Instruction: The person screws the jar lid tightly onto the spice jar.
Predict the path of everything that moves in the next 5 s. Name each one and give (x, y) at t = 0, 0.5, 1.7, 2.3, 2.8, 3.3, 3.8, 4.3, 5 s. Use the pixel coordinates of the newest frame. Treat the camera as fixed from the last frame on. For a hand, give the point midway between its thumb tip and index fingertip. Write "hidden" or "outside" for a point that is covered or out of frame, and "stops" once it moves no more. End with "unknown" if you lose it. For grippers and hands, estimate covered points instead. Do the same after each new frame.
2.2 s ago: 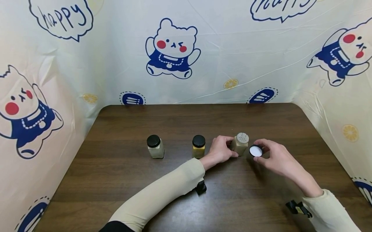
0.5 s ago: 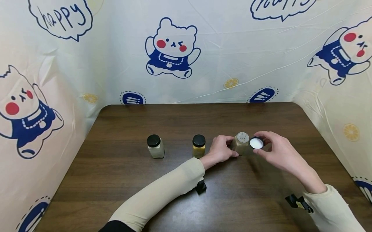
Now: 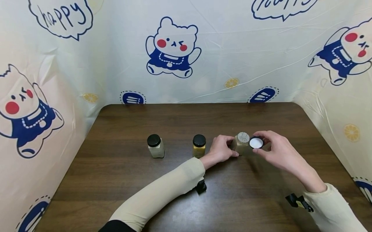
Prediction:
black jar lid with white lining: (256, 143) (256, 142) (251, 138) (246, 136) stops
right hand: (249, 144) (248, 143) (242, 138) (238, 137) (236, 137) stops

